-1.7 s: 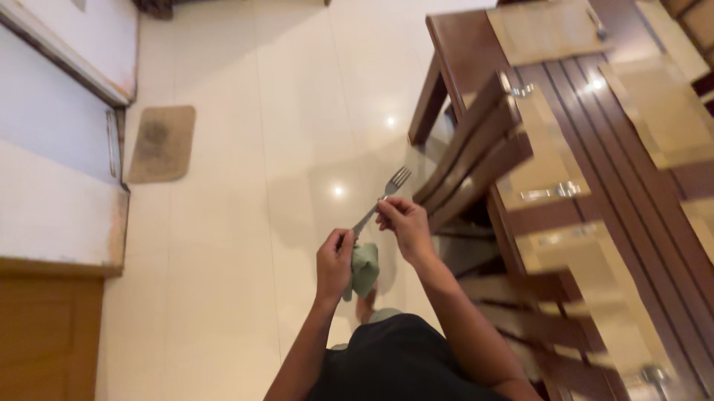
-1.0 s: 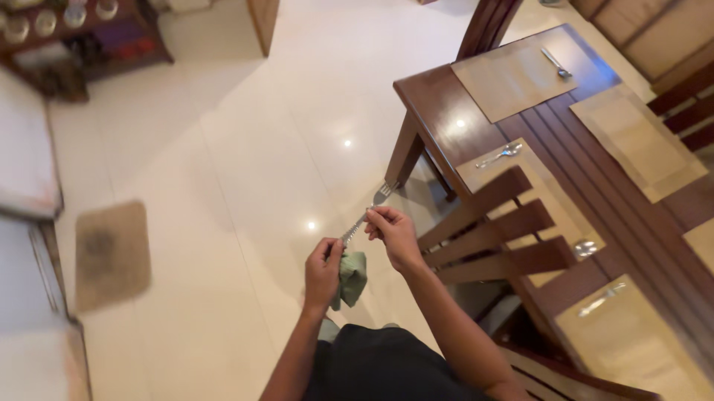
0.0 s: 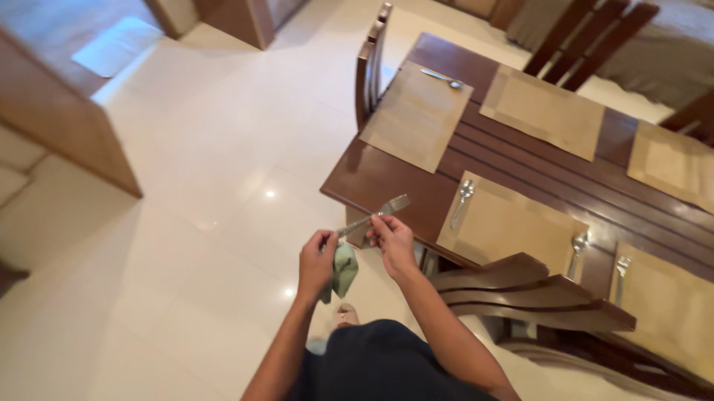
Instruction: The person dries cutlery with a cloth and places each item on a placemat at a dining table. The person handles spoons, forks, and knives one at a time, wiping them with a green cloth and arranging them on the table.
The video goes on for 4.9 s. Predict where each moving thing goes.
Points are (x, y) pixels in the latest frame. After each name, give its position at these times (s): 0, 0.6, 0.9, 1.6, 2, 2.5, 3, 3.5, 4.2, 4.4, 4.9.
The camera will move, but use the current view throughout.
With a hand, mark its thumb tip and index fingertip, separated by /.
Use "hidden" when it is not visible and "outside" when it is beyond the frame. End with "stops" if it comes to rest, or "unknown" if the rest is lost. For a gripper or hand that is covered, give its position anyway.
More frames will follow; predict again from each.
green cloth: (344, 270) (356, 162) (362, 152) (363, 152) (361, 144) (357, 107) (379, 142) (433, 241) (570, 383) outside outside
silver fork: (374, 216) (396, 151) (400, 146) (399, 153) (398, 151) (413, 156) (413, 156) (413, 156) hidden hidden hidden
left hand: (335, 235)/(338, 239) (369, 138)/(367, 142) (377, 133)/(375, 136) (383, 141)/(379, 142) (383, 140)/(378, 138) (376, 132)/(398, 119) (392, 175)/(419, 167) (440, 287)/(477, 289) outside outside outside
right hand: (377, 219)/(375, 221) (399, 152)/(399, 153) (402, 143)/(401, 144) (404, 149)/(399, 153) (402, 150)/(398, 154) (401, 148)/(422, 148) (407, 193)/(433, 197) (444, 315)/(476, 329) outside outside outside

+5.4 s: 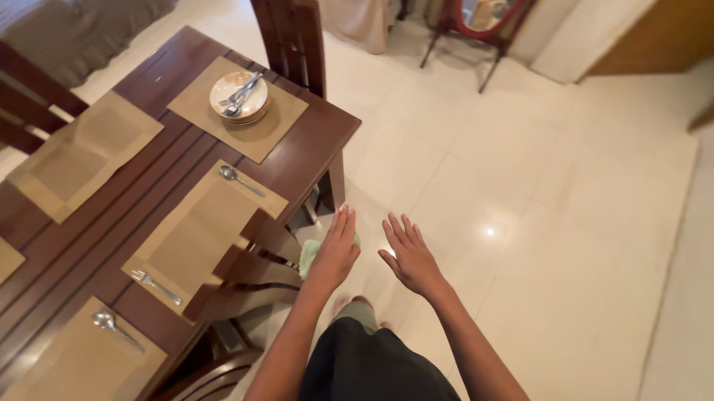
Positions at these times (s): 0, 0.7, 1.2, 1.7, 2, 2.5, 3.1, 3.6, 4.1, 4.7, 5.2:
green cloth: (312, 256) (348, 106) (358, 57) (326, 67) (318, 71) (312, 54) (310, 44) (287, 33) (288, 11) (293, 26) (291, 19)
silver fork: hidden hidden hidden (265, 82) (265, 82) (265, 82) (257, 75) hidden hidden (300, 13) (299, 16)
left hand: (353, 245)/(351, 211) (375, 90)/(361, 64) (342, 48)/(328, 49) (304, 73)/(306, 73) (302, 77)/(302, 78) (311, 57)/(304, 65) (321, 53)/(302, 58) (287, 26)/(283, 32) (287, 8)/(281, 10) (289, 24)/(285, 26) (284, 15)/(282, 20)
right hand: (380, 252)/(385, 222) (402, 94)/(396, 72) (387, 35)/(370, 26) (338, 28)/(317, 25) (298, 19)/(291, 24) (268, 76)/(263, 71) (263, 69)/(267, 69) (297, 12)/(297, 17) outside/(298, 0) outside (297, 3)/(295, 5)

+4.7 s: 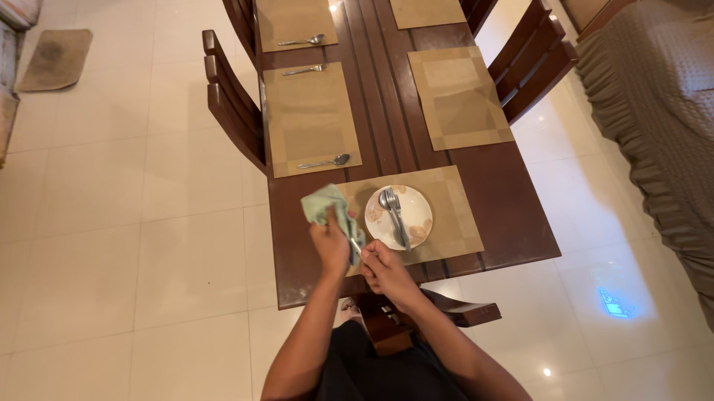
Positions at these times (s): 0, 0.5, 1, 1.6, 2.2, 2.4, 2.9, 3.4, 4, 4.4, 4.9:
green cloth: (332, 214) (349, 224) (338, 232) (332, 222) (357, 227) (367, 227) (379, 249) (384, 253) (379, 234) (375, 226) (356, 209)
silver fork: (356, 246) (362, 248) (368, 249) (372, 241) (377, 226) (390, 221) (407, 207) (409, 207) (389, 216) (385, 217) (376, 252)
left hand: (332, 207)/(345, 211) (353, 216)/(357, 216) (326, 212)/(338, 219) (319, 207)/(335, 214) (350, 215)/(363, 217) (366, 223)/(381, 219) (362, 232)/(369, 220) (366, 233)/(383, 228) (366, 246)/(379, 229) (377, 235)/(378, 221) (357, 212)/(357, 200)
right hand: (365, 254)/(365, 261) (369, 251)/(368, 248) (380, 258)/(380, 252) (382, 260)/(377, 247) (382, 251)/(381, 236) (377, 241)/(381, 226) (394, 232)/(392, 230) (396, 232)/(393, 227) (391, 241)/(387, 236) (389, 243)/(389, 240) (375, 260)/(375, 258)

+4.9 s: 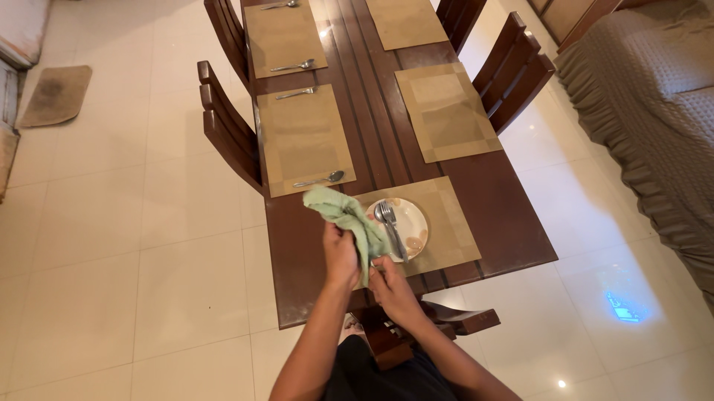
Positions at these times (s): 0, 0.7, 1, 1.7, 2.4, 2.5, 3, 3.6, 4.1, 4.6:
green cloth: (349, 222) (347, 231) (331, 219) (357, 227) (374, 236) (374, 237) (379, 267) (374, 268) (390, 280) (390, 272)
silver fork: (371, 263) (372, 249) (372, 243) (374, 259) (382, 237) (384, 233) (389, 219) (379, 222) (395, 227) (385, 227)
left hand: (351, 225)/(350, 212) (349, 222)/(357, 225) (320, 209)/(334, 204) (349, 219)/(365, 219) (375, 238)/(383, 236) (373, 240)/(379, 246) (382, 253)/(388, 258) (374, 242)/(383, 246) (389, 263)/(394, 263) (384, 253)/(389, 244)
right hand: (371, 271)/(371, 269) (365, 270)/(364, 267) (383, 264)/(379, 261) (373, 267)/(372, 269) (387, 227)/(387, 217) (382, 222)/(382, 219) (394, 205)/(392, 203) (379, 227)/(380, 227) (399, 208)/(397, 201) (387, 220)/(386, 221)

